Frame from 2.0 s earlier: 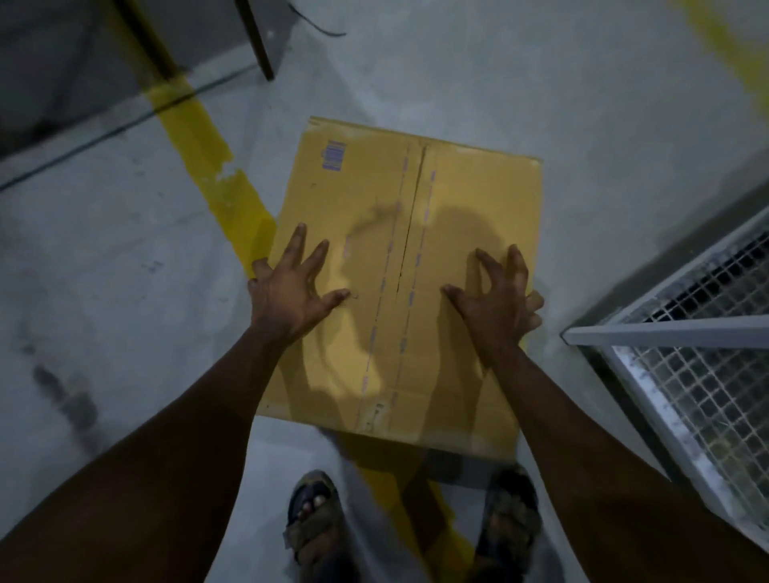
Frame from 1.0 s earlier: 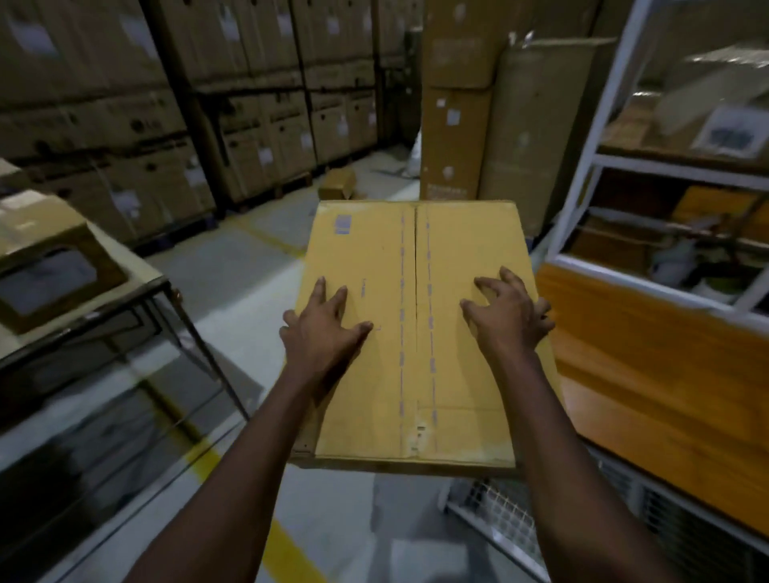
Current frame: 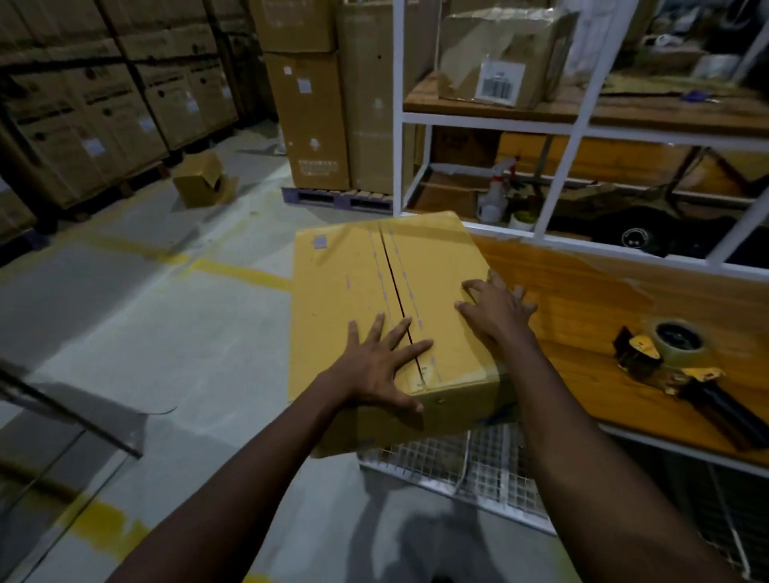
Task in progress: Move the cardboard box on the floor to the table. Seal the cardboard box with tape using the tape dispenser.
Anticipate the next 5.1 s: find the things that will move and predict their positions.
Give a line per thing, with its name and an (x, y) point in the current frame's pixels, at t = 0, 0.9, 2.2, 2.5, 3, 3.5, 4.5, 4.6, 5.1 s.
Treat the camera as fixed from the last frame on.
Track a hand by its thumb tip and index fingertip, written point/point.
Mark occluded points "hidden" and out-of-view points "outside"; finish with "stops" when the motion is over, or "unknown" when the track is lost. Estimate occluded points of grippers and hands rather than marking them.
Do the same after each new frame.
tan cardboard box with blue logo: (396, 327) (422, 300) (465, 297) (473, 302) (491, 308) (522, 307) stops
yellow and black tape dispenser: (679, 367) (679, 367) (711, 284) (622, 226) (463, 214) (463, 178) (459, 182) (463, 186) (463, 220)
left hand: (422, 406)/(429, 337) (566, 318)/(521, 289) (594, 283)/(579, 263) (508, 273)/(502, 253) (406, 268)/(403, 248) (405, 234)/(413, 240) (415, 236)/(418, 236) (405, 236)/(407, 241) (378, 253)/(376, 263)
right hand: (458, 304)/(464, 287) (661, 367)/(697, 345) (746, 328)/(763, 326) (660, 266)/(677, 258) (502, 240)/(515, 223) (496, 211)/(509, 199) (490, 215)/(500, 204) (492, 221)/(502, 212) (493, 246)/(497, 229)

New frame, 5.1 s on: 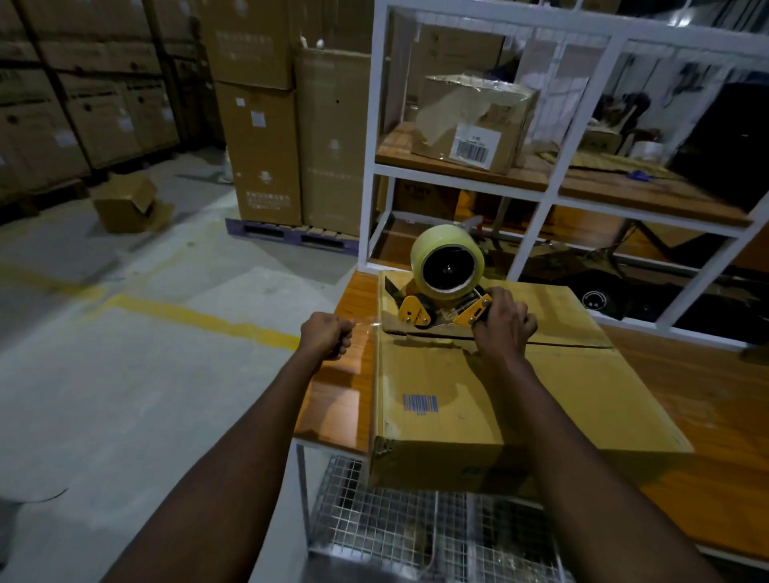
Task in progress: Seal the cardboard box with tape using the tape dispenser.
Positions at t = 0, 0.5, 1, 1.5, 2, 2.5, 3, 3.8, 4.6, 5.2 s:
tan cardboard box with blue logo: (511, 385) (511, 385) (511, 385) (512, 378) (514, 378) (514, 377) (514, 380) (505, 381) (468, 374) (439, 369)
yellow and black tape dispenser: (446, 286) (446, 301) (450, 306) (450, 307) (450, 310) (468, 311) (479, 314) (528, 319) (557, 328) (538, 326)
left hand: (352, 322)/(350, 335) (370, 335)/(366, 354) (378, 347)/(347, 351) (408, 352)/(381, 326) (409, 351)/(396, 313) (407, 346)/(397, 315) (436, 348)/(410, 315) (485, 356)/(458, 325) (436, 341)/(422, 312) (494, 360)/(473, 324)
right hand: (481, 318)/(484, 300) (482, 327)/(485, 307) (487, 334)/(490, 315) (487, 334)/(491, 315) (486, 329)/(488, 314) (505, 334)/(507, 313) (525, 339)/(527, 314) (575, 338)/(576, 316) (602, 363)/(606, 336) (584, 357)/(590, 334)

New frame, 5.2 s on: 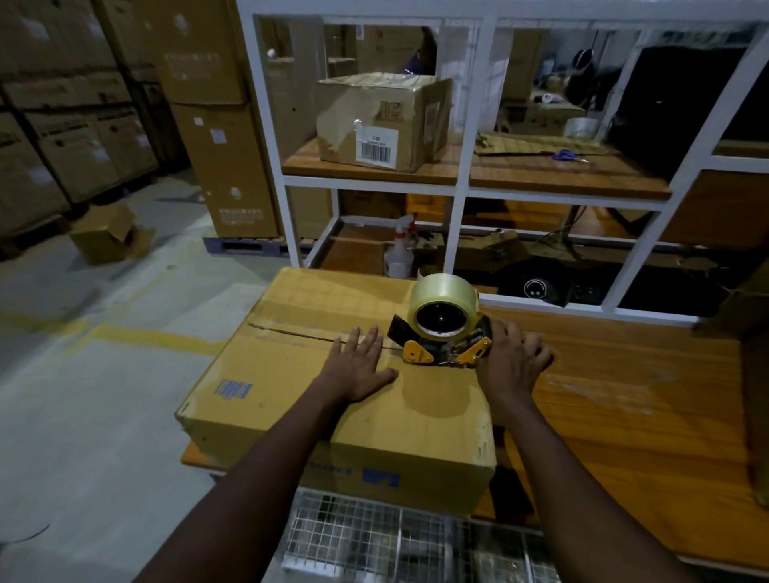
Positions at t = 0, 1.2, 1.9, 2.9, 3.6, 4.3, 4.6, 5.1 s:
tan cardboard box with blue logo: (346, 382) (376, 385) (392, 388) (380, 386) (366, 389) (356, 380) (379, 383) (398, 388)
yellow and black tape dispenser: (441, 328) (517, 340) (532, 362) (546, 361) (541, 306) (383, 286) (386, 286) (406, 290)
left hand: (395, 369)/(379, 332) (478, 385)/(447, 338) (491, 389)/(461, 344) (499, 388)/(488, 346) (437, 370)/(428, 338) (264, 349)/(263, 319) (313, 394)/(316, 356) (317, 381)/(319, 338)
right hand: (487, 357)/(492, 332) (563, 380)/(566, 353) (579, 398)/(579, 369) (582, 404)/(589, 392) (575, 349)/(583, 336) (411, 331)/(421, 316) (413, 329)/(424, 318) (436, 337)/(447, 327)

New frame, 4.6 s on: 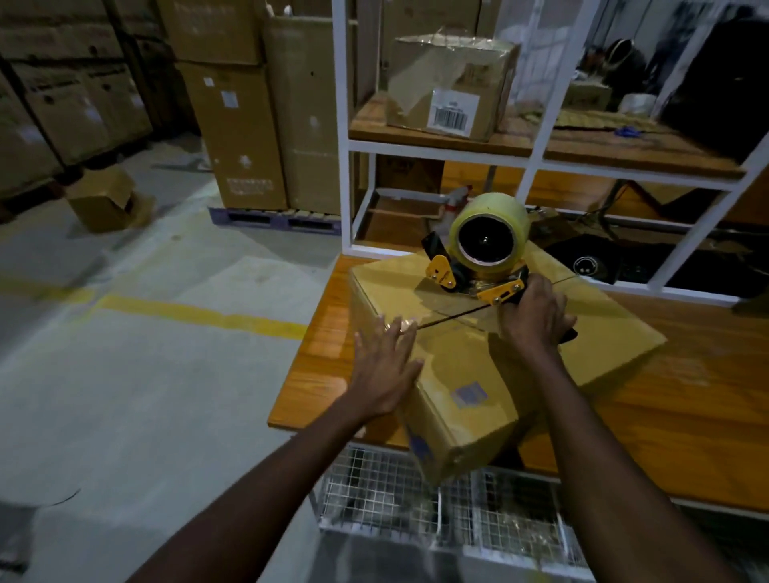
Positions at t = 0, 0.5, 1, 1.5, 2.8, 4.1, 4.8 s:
tan cardboard box with blue logo: (487, 349) (497, 355) (532, 356) (584, 353) (607, 369) (602, 362) (602, 362)
yellow and black tape dispenser: (484, 255) (507, 259) (533, 269) (627, 305) (611, 305) (584, 329) (572, 347)
left hand: (426, 358)/(413, 322) (418, 346)/(407, 306) (506, 384)/(468, 341) (591, 417)/(561, 379) (501, 365)/(498, 348) (500, 384)/(509, 382) (473, 389)/(478, 394)
right hand: (513, 298)/(524, 288) (539, 306)/(551, 297) (574, 316)/(585, 300) (674, 351)/(684, 334) (644, 363)/(659, 352) (625, 383)/(640, 368) (623, 396)/(629, 371)

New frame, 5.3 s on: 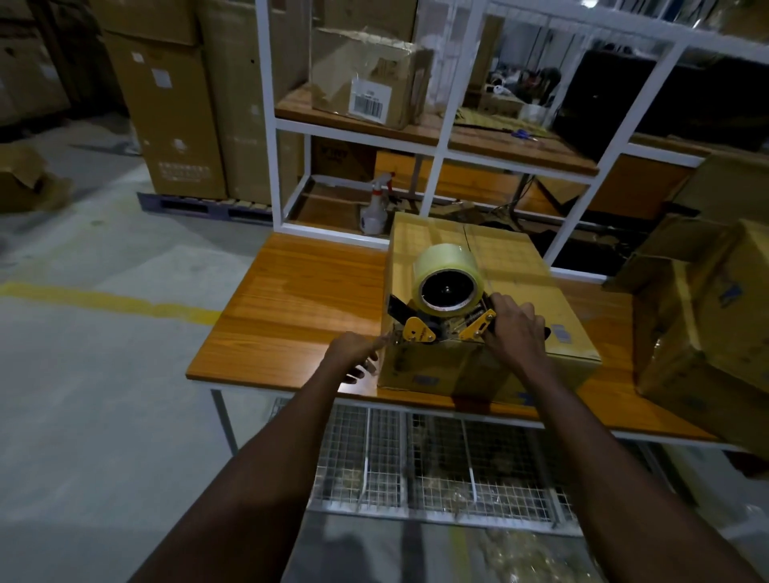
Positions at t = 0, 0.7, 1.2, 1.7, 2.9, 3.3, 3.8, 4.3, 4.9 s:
tan cardboard box with blue logo: (481, 310) (483, 309) (483, 308) (491, 309) (497, 312) (497, 315) (474, 315) (457, 314) (466, 317)
yellow and black tape dispenser: (446, 302) (446, 301) (469, 312) (484, 313) (582, 339) (584, 338) (578, 342) (569, 343) (589, 349)
left hand: (386, 336)/(375, 361) (396, 357)/(386, 317) (402, 362)/(393, 313) (440, 355)/(417, 312) (492, 366)/(455, 322) (545, 382)/(522, 333) (511, 384)/(491, 335) (520, 389)/(498, 338) (571, 381)/(525, 335)
right hand: (483, 324)/(489, 305) (481, 328)/(491, 308) (510, 335)/(518, 314) (537, 339)/(540, 318) (638, 364)/(638, 343) (639, 363)/(638, 340) (635, 375)/(636, 348) (626, 375)/(627, 347) (638, 384)/(638, 357)

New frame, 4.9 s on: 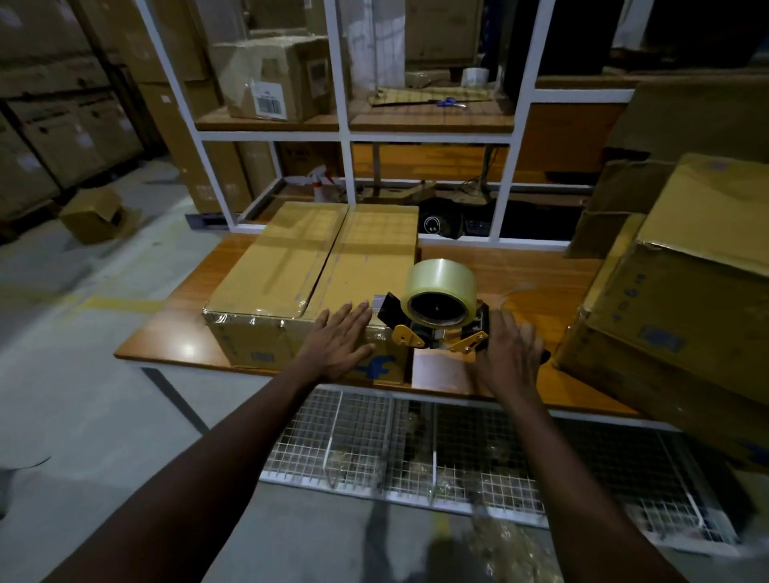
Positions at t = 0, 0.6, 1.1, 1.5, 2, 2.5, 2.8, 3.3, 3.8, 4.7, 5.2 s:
yellow and black tape dispenser: (437, 315) (446, 324) (469, 333) (431, 272) (285, 246) (266, 246) (273, 243) (279, 243) (306, 232) (368, 229) (413, 234)
left hand: (375, 344)/(369, 304) (384, 353)/(374, 306) (378, 351)/(371, 304) (330, 339)/(323, 301) (187, 333)/(188, 315) (207, 340)/(206, 322) (209, 315)/(217, 324) (218, 315)/(198, 295) (232, 328)/(248, 298) (274, 344)/(309, 322) (322, 346)/(349, 300)
right hand: (487, 350)/(491, 320) (479, 364)/(494, 339) (488, 378)/(506, 367) (460, 317)/(472, 299) (321, 275)/(327, 265) (295, 273)/(303, 268) (298, 275)/(307, 265) (305, 275)/(313, 267) (325, 271)/(336, 261) (378, 276)/(393, 267) (421, 281)/(437, 276)

